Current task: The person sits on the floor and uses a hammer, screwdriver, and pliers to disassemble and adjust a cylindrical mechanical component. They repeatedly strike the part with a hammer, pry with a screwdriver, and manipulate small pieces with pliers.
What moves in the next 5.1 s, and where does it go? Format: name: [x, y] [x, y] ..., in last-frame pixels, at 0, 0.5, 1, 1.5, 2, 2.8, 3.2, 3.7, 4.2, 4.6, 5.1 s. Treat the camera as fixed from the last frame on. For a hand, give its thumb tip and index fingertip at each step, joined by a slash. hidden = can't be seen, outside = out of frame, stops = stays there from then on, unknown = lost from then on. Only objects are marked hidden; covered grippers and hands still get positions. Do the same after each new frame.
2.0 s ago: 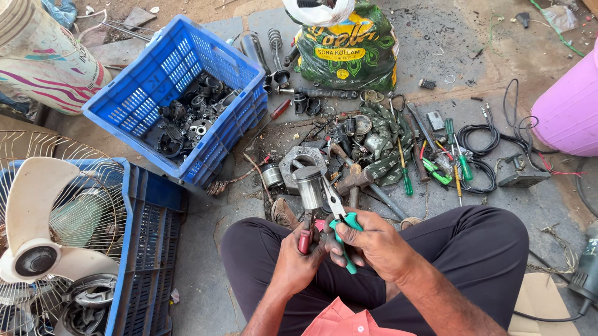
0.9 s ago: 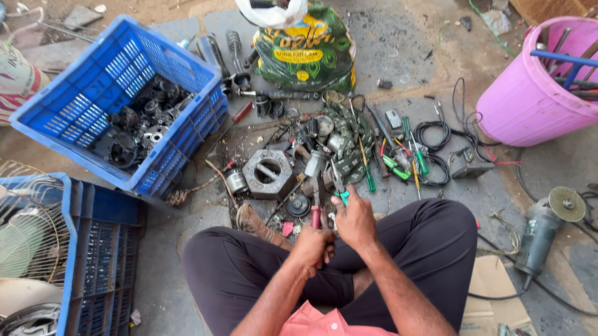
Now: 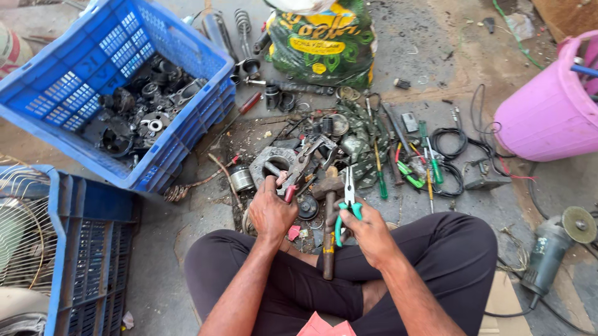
red-handled pliers: [292, 179] [295, 180] [296, 181] [298, 180] [286, 180] [269, 179] [246, 174] [249, 171] [261, 167] [286, 178] [309, 185]
teal-handled needle-nose pliers: [349, 205] [335, 190] [334, 186] [335, 184] [334, 184] [439, 181] [425, 193] [428, 207] stops
cylindrical silver metal housing: [323, 150] [326, 150] [326, 148] [324, 148] [287, 140] [267, 137] [233, 130] [244, 128] [270, 126] [310, 143] [340, 158]
left hand: [293, 189]/[278, 185] [294, 188]/[275, 185] [292, 193]/[276, 193] [294, 198]/[283, 195] [299, 205]/[296, 193] [285, 200]/[278, 194] [265, 191]/[259, 185] [267, 188]/[258, 175] [268, 185]/[257, 171] [286, 196]/[278, 181] [300, 202]/[292, 193]
right hand: [340, 211]/[333, 204] [328, 195]/[321, 193] [328, 184]/[321, 192] [333, 181]/[325, 189] [332, 182]/[327, 189] [451, 192]/[450, 187] [437, 204]/[437, 189] [356, 207]/[347, 201] [318, 218]/[315, 208] [330, 178]/[333, 165] [341, 161]/[345, 140]

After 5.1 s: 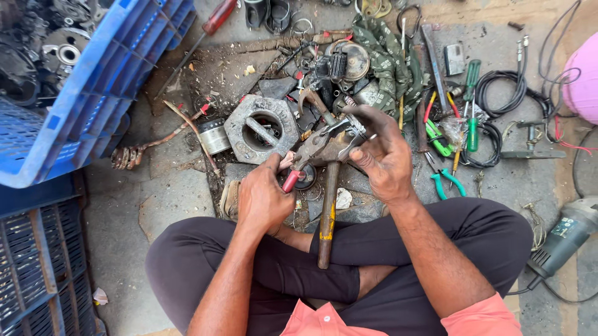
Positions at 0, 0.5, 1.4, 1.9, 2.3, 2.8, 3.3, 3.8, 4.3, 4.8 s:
red-handled pliers: [302, 161] [307, 171] [313, 179] [315, 191] [295, 163] [246, 144] [251, 143] [259, 136] [271, 126] [273, 149]
teal-handled needle-nose pliers: [442, 175] [442, 175] [442, 175] [442, 175] [442, 175] [442, 175] [442, 175] [446, 154] [440, 172] [443, 163]
cylindrical silver metal housing: [349, 133] [361, 149] [358, 150] [346, 150] [329, 112] [249, 83] [263, 88] [270, 77] [285, 74] [266, 69]
left hand: [289, 185]/[279, 171] [297, 192]/[286, 178] [304, 209]/[301, 191] [315, 229]/[321, 209] [309, 195]/[291, 173] [269, 164]/[249, 154] [277, 166]/[254, 150] [282, 157]/[261, 146] [289, 155]/[270, 139] [300, 168]/[292, 156]
right hand: [354, 153]/[362, 109] [368, 160]/[376, 154] [375, 164]/[381, 146] [359, 162]/[363, 142] [484, 117]/[492, 105] [373, 152]/[376, 142] [452, 170]/[467, 157] [447, 171]/[459, 157] [439, 173]/[449, 160] [445, 170]/[454, 149]

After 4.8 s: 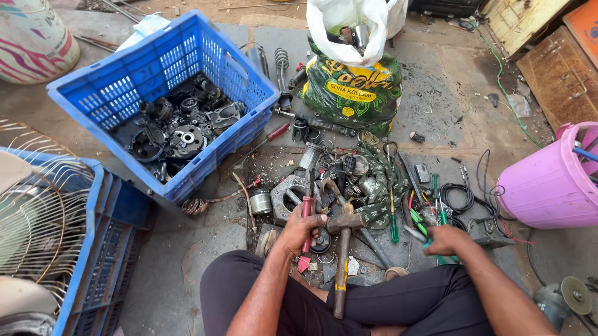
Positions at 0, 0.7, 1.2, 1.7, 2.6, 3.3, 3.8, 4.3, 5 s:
red-handled pliers: [307, 205] [314, 198] [323, 207] [326, 210] [331, 245] [328, 217] [327, 215] [325, 210] [323, 209]
teal-handled needle-nose pliers: [425, 242] [377, 228] [375, 220] [374, 221] [372, 226] [368, 226] [369, 227] [372, 216] [361, 215]
cylindrical silver metal housing: [311, 156] [334, 169] [346, 179] [348, 180] [353, 198] [351, 187] [352, 188] [349, 180] [347, 179]
left hand: [325, 218]/[319, 213] [321, 213]/[309, 206] [325, 220]/[316, 210] [330, 224]/[322, 215] [338, 264]/[349, 250] [339, 233]/[326, 220] [333, 224]/[322, 213] [328, 222]/[314, 211] [328, 222]/[315, 215]
right hand: [428, 251]/[432, 237] [367, 234]/[355, 223] [367, 228]/[348, 220] [370, 221]/[353, 227] [387, 228]/[364, 245] [360, 235]/[345, 226] [353, 233]/[350, 215] [359, 222]/[362, 208] [345, 214]/[345, 209]

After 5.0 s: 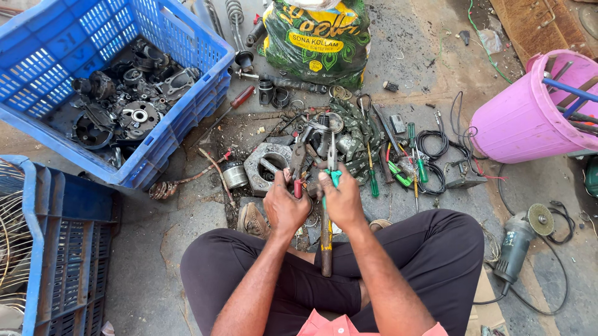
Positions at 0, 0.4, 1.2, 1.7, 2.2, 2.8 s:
red-handled pliers: [296, 172] [307, 192] [281, 200] [272, 179] [289, 194] [302, 195]
teal-handled needle-nose pliers: [332, 175] [328, 178] [346, 188] [368, 185] [365, 185] hidden
cylindrical silver metal housing: [319, 137] [315, 140] [261, 139] [256, 130] [291, 136] [311, 144]
left hand: [303, 184]/[289, 179] [313, 209]/[318, 191] [291, 209]/[297, 188] [276, 203]/[283, 191] [291, 214]/[299, 203] [305, 221]/[311, 210]
right hand: [319, 174]/[319, 169] [329, 178]/[313, 176] [355, 184]/[336, 185] [369, 197]/[368, 184] [371, 196]/[370, 183] [338, 164]/[341, 146]

